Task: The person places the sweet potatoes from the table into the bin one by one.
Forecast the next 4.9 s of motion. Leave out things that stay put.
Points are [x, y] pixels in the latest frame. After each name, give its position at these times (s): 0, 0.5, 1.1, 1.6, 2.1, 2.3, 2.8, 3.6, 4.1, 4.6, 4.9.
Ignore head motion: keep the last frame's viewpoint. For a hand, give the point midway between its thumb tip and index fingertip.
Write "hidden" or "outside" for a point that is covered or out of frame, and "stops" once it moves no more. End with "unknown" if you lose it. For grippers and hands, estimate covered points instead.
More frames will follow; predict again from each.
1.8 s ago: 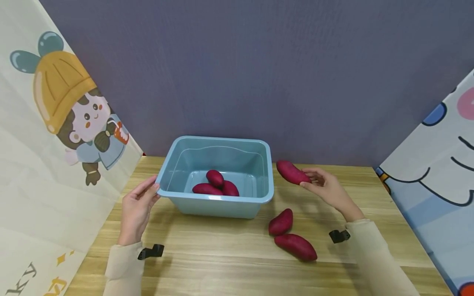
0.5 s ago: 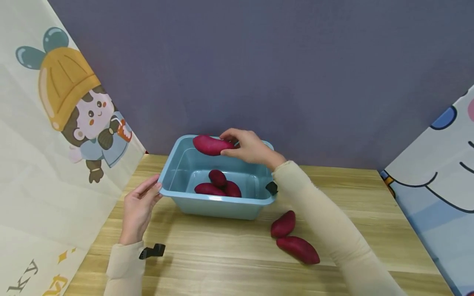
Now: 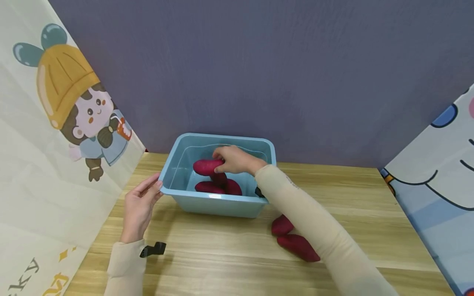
purple-red sweet potato: [208, 167] [238, 188] stops
long purple-red sweet potato: [298, 247] [298, 247] [298, 247] [298, 247] [298, 247] [298, 247] [298, 247] [302, 245] [307, 224] [309, 181] [297, 153]
right hand: [214, 165] [218, 169] [237, 161] [285, 185] [310, 223] [311, 235] [310, 249] [313, 249] [320, 226] [323, 184] [309, 155]

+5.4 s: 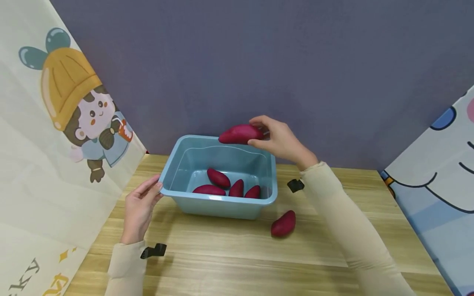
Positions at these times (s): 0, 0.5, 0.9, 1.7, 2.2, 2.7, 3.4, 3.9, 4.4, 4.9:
long purple-red sweet potato: [241, 135] [218, 147] [215, 167] [232, 172] stops
purple-red sweet potato: [284, 224] [284, 224] [284, 224] [284, 224] [284, 224] [284, 224] [284, 225] [285, 224] [286, 222] [292, 211]
right hand: [251, 134] [224, 145] [219, 163] [229, 149] [275, 166] [291, 200] [291, 220] [294, 225] [297, 223] [304, 212]

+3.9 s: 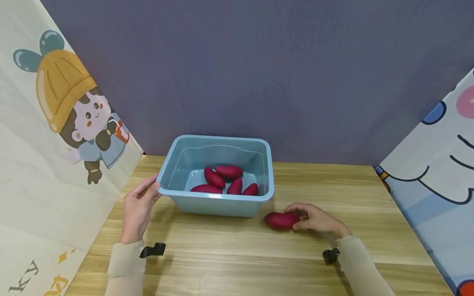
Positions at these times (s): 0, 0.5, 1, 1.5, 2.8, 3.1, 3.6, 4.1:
purple-red sweet potato: [282, 220] [283, 219] [289, 207] [299, 183] [219, 138] [209, 150] [214, 172] [218, 183]
right hand: [291, 221] [294, 219] [301, 208] [314, 186] [230, 136] [216, 148] [215, 166] [215, 166]

